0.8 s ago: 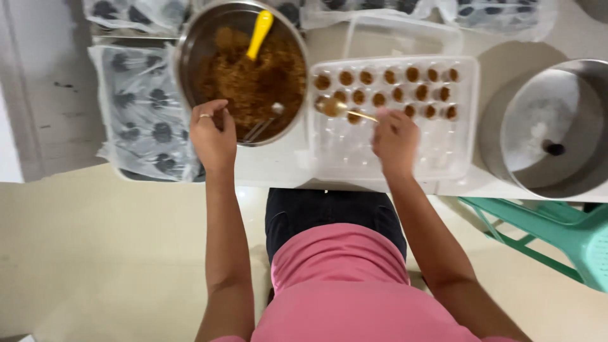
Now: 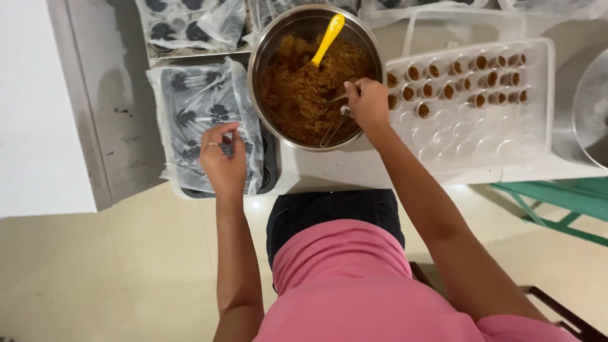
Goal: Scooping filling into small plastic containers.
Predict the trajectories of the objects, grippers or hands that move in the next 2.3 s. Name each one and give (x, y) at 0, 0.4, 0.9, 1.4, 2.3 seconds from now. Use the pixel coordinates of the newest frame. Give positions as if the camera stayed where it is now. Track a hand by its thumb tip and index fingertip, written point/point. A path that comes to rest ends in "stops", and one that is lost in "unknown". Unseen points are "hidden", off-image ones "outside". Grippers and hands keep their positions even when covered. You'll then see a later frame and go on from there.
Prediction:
small gold metal spoon: (339, 97) (347, 97) (364, 85) hidden hidden
left hand: (236, 132)/(235, 124) (256, 128)/(256, 120) (417, 159)/(412, 152) (422, 174)/(431, 162) (566, 230)/(578, 227)
right hand: (345, 82)/(351, 91) (357, 82)/(362, 98) (376, 66)/(383, 84) (360, 90)/(376, 74) outside

